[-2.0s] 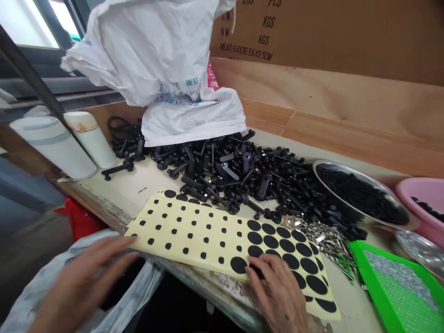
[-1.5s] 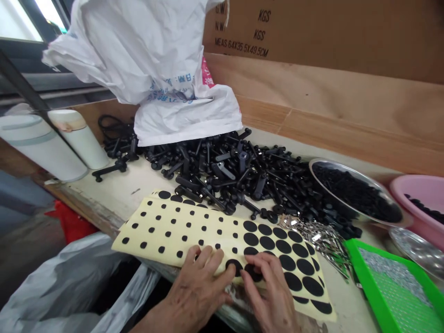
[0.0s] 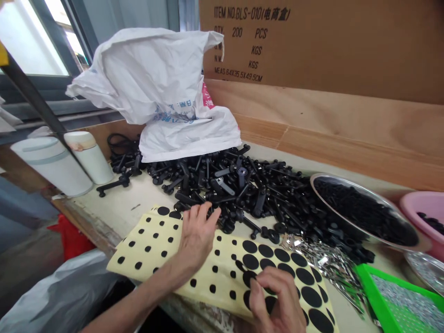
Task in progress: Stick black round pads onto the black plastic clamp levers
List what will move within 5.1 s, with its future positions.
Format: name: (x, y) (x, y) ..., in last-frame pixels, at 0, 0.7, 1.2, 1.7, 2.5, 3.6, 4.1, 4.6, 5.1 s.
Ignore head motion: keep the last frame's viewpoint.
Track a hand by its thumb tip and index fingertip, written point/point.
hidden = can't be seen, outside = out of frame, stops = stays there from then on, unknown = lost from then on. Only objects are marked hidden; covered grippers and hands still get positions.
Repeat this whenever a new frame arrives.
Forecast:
black plastic clamp lever: hidden (225, 249) (225, 244) (224, 244) (223, 243) (222, 243) (221, 243) (211, 258) hidden
black round pad: (241, 266) (238, 260) (237, 256) (231, 259) (231, 257) (233, 259) (230, 259) (221, 276) hidden
left hand: (214, 224)/(223, 217) (229, 242)/(229, 240) (229, 240)/(227, 240) (227, 238)/(226, 239) (226, 238)/(227, 239) (230, 249)/(227, 241) (229, 246)/(226, 241) (214, 277)/(211, 248) (177, 274)/(185, 255)
right hand: (258, 278)/(257, 285) (246, 265)/(254, 247) (248, 260)/(248, 276) (241, 261)/(239, 274) (240, 260)/(239, 271) (247, 263)/(238, 270) (247, 258)/(240, 255) (227, 268)/(217, 276) (263, 254)/(259, 251)

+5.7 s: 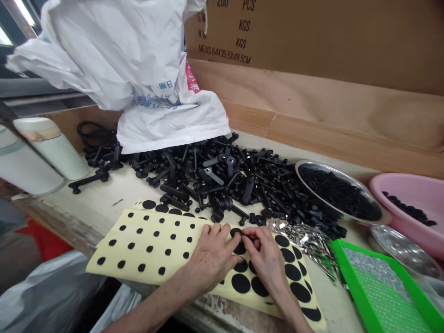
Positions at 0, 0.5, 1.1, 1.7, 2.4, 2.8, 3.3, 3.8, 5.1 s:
black round pad: (237, 233) (237, 239) (251, 239) (252, 241) (251, 240) (252, 238) (255, 238) (256, 241) (232, 246)
left hand: (241, 256)/(239, 235) (240, 260)/(236, 243) (244, 241)/(255, 233) (252, 247)/(257, 238) (250, 245)/(251, 242) (245, 245)/(253, 238) (251, 241)/(251, 243) (247, 241)/(247, 244) (232, 243)/(230, 244)
right hand: (245, 235)/(243, 234) (244, 239)/(246, 247) (258, 237)/(260, 246) (259, 237)/(262, 249) (257, 236)/(259, 246) (254, 237)/(256, 239) (256, 242)/(253, 238) (259, 242)/(258, 238) (243, 241)/(243, 247)

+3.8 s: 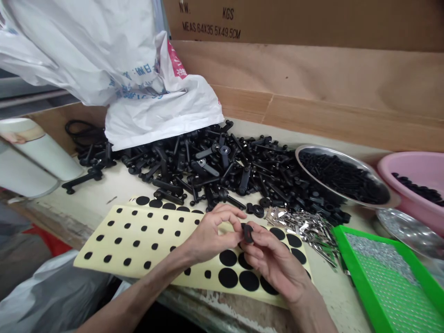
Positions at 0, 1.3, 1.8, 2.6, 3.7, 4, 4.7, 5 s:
black plastic clamp lever: hidden hidden hidden (216, 199) (218, 215) stops
black round pad: (248, 233) (223, 239) (216, 230) (248, 226) (240, 222) (237, 222) (229, 225) (229, 225)
left hand: (239, 234)/(239, 237) (223, 237)/(222, 237) (215, 230)/(216, 234) (220, 207)/(218, 194) (225, 233)/(226, 211) (216, 211)/(223, 207) stops
right hand: (251, 234)/(251, 230) (234, 234)/(235, 239) (227, 229)/(229, 232) (253, 238)/(256, 244) (244, 223)/(238, 226) (245, 223)/(243, 233) (237, 224)/(238, 237) (237, 225)/(237, 236)

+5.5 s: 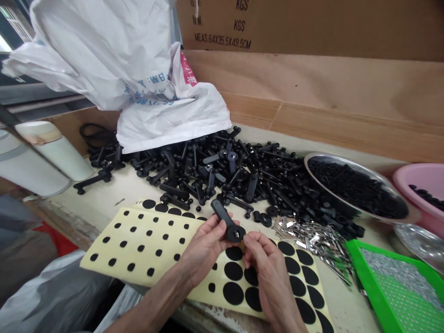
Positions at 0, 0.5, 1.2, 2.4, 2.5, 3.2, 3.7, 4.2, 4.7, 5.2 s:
black plastic clamp lever: (227, 220) (226, 220) (226, 220) (223, 222) (223, 222) (221, 221) (210, 235) hidden hidden hidden
black round pad: (237, 233) (236, 234) (236, 234) (235, 235) (235, 236) (231, 233) (222, 251) hidden hidden hidden
left hand: (227, 220)/(232, 216) (226, 220)/(231, 215) (227, 220)/(231, 215) (229, 228)/(230, 218) (230, 228)/(230, 217) (228, 226)/(230, 219) (215, 243)/(216, 222) unknown
right hand: (245, 234)/(244, 246) (244, 233)/(244, 245) (245, 233)/(244, 245) (243, 234)/(243, 245) (243, 234)/(243, 245) (249, 233)/(256, 235) (240, 239)/(231, 239) (241, 255)/(243, 255) (243, 256)/(241, 256) (244, 249)/(243, 258)

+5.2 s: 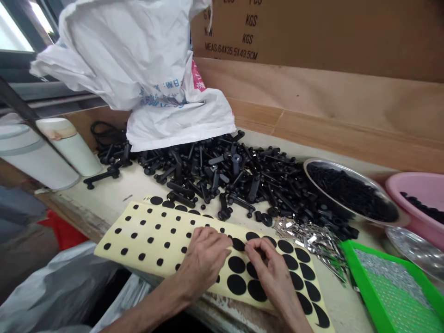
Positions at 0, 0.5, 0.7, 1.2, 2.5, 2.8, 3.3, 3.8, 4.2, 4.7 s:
black plastic clamp lever: (224, 207) (224, 207) (224, 207) (224, 207) (224, 207) (223, 202) (242, 234) (231, 222) stops
black round pad: (237, 244) (237, 244) (237, 248) (240, 244) (273, 229) (267, 221) (260, 227) (252, 233) (237, 236) (237, 236)
left hand: (224, 249)/(233, 247) (230, 253)/(238, 245) (229, 258)/(234, 248) (234, 244)/(235, 245) (231, 215)/(231, 211) (229, 207)/(229, 208) (245, 240)/(250, 242) (234, 222)/(237, 222) stops
right hand: (247, 244)/(246, 253) (245, 244)/(244, 252) (246, 248)/(246, 258) (252, 240)/(251, 250) (282, 234)/(280, 239) (280, 229)/(276, 234) (248, 238)/(270, 212) (265, 233)/(263, 246) (249, 235)/(247, 249) (248, 236)/(246, 246)

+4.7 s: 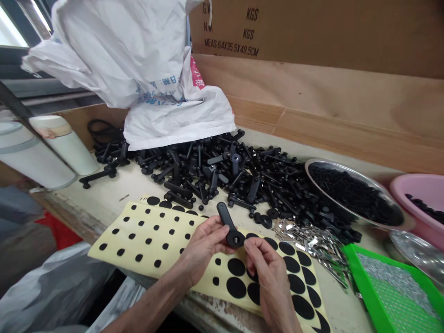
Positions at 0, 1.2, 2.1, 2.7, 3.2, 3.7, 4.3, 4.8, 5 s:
black round pad: (236, 267) (236, 267) (236, 267) (236, 267) (236, 267) (234, 267) (233, 254) (236, 246) (251, 243)
left hand: (231, 226)/(234, 226) (236, 237)/(236, 224) (234, 238)/(235, 225) unknown
right hand: (247, 240)/(245, 250) (253, 243)/(244, 247) (242, 238)/(242, 249) (240, 277)/(242, 270) (243, 277)/(240, 272) (245, 273)/(243, 282) (252, 253)/(251, 241) (244, 252)/(246, 260) (256, 255)/(257, 262)

